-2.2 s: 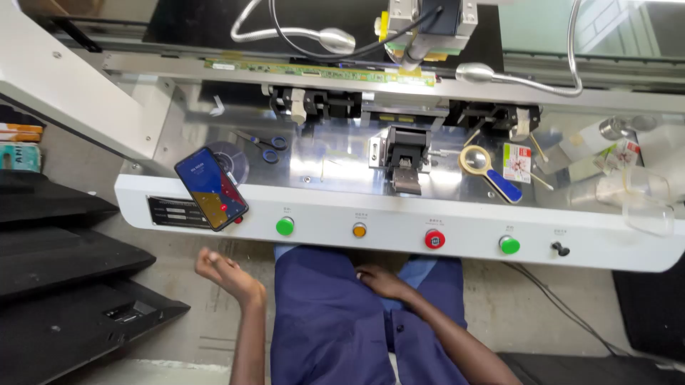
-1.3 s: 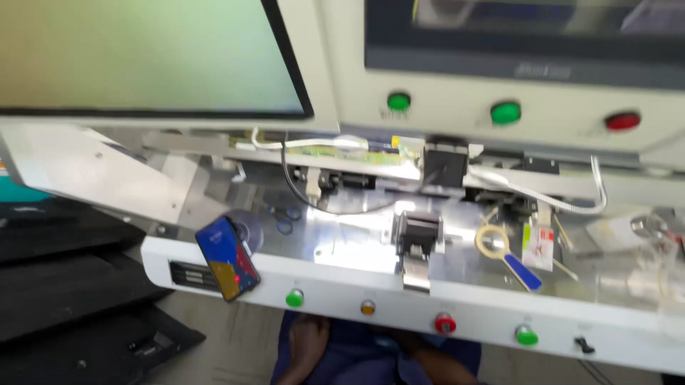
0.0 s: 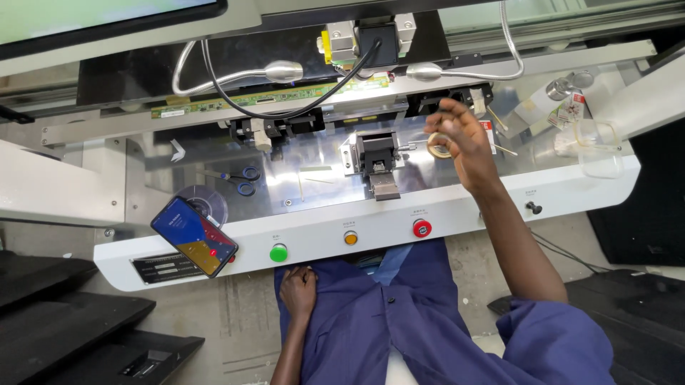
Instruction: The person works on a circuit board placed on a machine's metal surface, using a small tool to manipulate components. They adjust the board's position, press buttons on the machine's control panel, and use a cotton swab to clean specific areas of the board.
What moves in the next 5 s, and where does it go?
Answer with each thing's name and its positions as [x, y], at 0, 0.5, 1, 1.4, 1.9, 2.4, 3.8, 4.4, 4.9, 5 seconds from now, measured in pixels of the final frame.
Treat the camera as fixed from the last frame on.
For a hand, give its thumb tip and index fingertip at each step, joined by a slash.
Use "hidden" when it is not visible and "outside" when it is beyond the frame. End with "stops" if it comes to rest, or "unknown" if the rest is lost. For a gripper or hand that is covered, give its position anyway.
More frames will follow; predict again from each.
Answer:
silver gooseneck lamp: [425, 72] [495, 67] [514, 64] stops
left hand: [308, 271]/[313, 280] [307, 271]/[310, 277] [306, 271]/[311, 279] [318, 292]/[315, 292] [160, 145]/[163, 137] [159, 113]/[158, 106] [168, 140]/[153, 136] [305, 103]/[306, 87] [313, 95]/[313, 89] [315, 96]/[312, 89]
right hand: [444, 122]/[442, 107] [526, 60]/[494, 54] [450, 95]/[446, 73] [441, 37]/[446, 26] [439, 38]/[450, 31] [436, 44]/[446, 35] [414, 57]/[414, 51] [381, 89]/[376, 78] stops

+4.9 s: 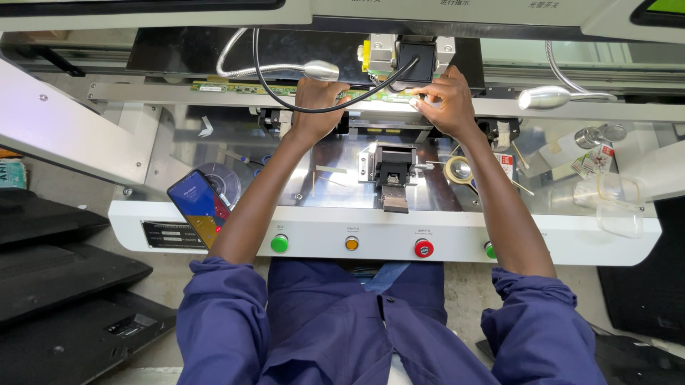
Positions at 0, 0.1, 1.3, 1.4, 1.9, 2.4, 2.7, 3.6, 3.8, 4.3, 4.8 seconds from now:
black display panel with green circuit board strip: [306, 58] [307, 58] [307, 50] [307, 50] [309, 57] [310, 57] [312, 60] [317, 60] [317, 57] [335, 58] [346, 57]
left hand: [346, 95]/[347, 89] [347, 96]/[346, 89] [213, 114]/[211, 114] [198, 107]/[193, 117] [204, 84]/[202, 77] [204, 84]/[203, 78] [205, 86]/[204, 80] [208, 87]/[210, 82] [206, 90]/[213, 82] [222, 88]/[230, 81] [236, 90]/[242, 83]
right hand: [417, 99]/[410, 92] [417, 99]/[410, 92] [493, 65]/[495, 52] [497, 71]/[507, 59] [491, 73]/[500, 64] [481, 74]/[485, 69] [484, 74]/[484, 70] [491, 71]/[487, 67] [493, 73]/[487, 69] [516, 77]/[507, 71] [528, 79]/[520, 73]

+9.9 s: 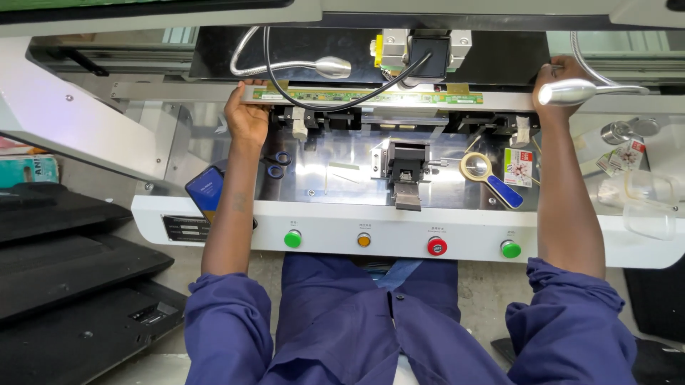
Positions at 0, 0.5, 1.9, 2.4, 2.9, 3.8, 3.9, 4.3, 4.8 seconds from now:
black display panel with green circuit board strip: [367, 59] [378, 61] [392, 54] [398, 53] [401, 54] [417, 53] [419, 54] [427, 54] [439, 55]
left hand: [243, 83]/[247, 81] [254, 84]/[260, 81] [258, 117]/[260, 112] [227, 62]/[221, 59] [232, 61]/[225, 56] [253, 60]/[247, 54] [256, 64]/[249, 54] [263, 63]/[261, 60] [277, 63]/[265, 52]
right hand: [548, 64]/[551, 62] [562, 65]/[566, 65] [571, 68]/[595, 49] [580, 60]/[584, 49] [582, 57]/[583, 51] [595, 62]/[602, 56] [597, 60]/[603, 57] [602, 60]/[612, 54] [610, 59]/[625, 61]

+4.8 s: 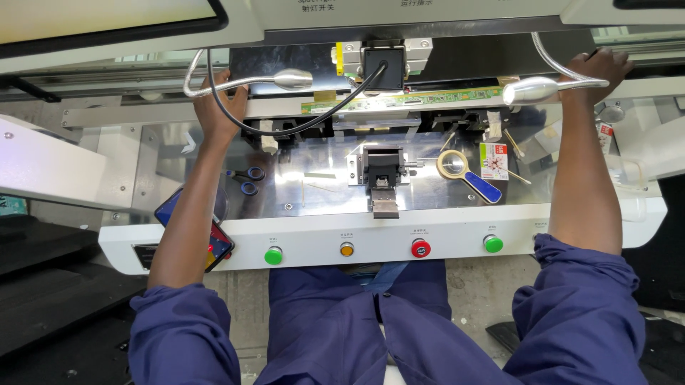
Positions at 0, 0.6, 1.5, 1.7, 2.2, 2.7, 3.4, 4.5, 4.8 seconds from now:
black display panel with green circuit board strip: [414, 62] [411, 71] [425, 58] [424, 59] [421, 53] [429, 62] [438, 63] [448, 61] [450, 61]
left hand: [243, 84]/[229, 73] [245, 78]/[235, 67] [247, 84]/[243, 72] [247, 84]/[242, 70] [240, 80]/[246, 81] [242, 82]/[245, 79] [254, 78]/[255, 78] [263, 73]/[267, 79] [268, 74]/[269, 75]
right hand: [586, 53]/[601, 54] [593, 56]/[610, 39] [589, 141]/[627, 135] [595, 115]/[634, 98] [579, 38]/[611, 38] [582, 42]/[617, 40] [589, 43]/[622, 39] [596, 44]/[624, 38] [600, 43]/[626, 37]

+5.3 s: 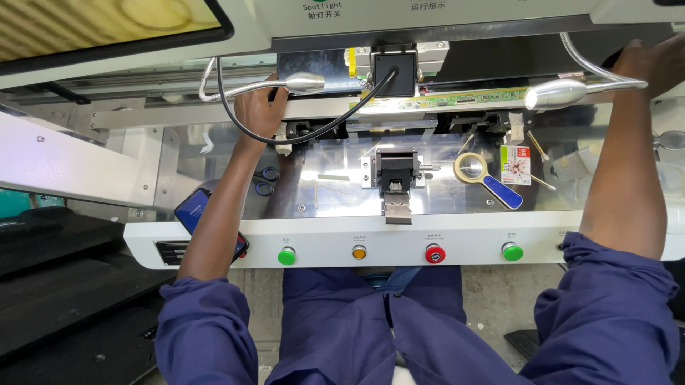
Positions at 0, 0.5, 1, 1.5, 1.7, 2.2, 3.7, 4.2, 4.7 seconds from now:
left hand: [283, 85]/[280, 77] [288, 83]/[284, 71] [287, 86]/[283, 68] [279, 81]/[283, 67] [273, 76]/[283, 69] [282, 92]/[283, 68] [286, 92]/[290, 67] stops
right hand: [644, 44]/[672, 38] [652, 44]/outside [653, 40]/[682, 34] [651, 41]/[668, 44] [651, 45]/[663, 48] [652, 44]/[674, 43] [655, 44]/outside [667, 39]/[672, 52] [665, 41]/outside

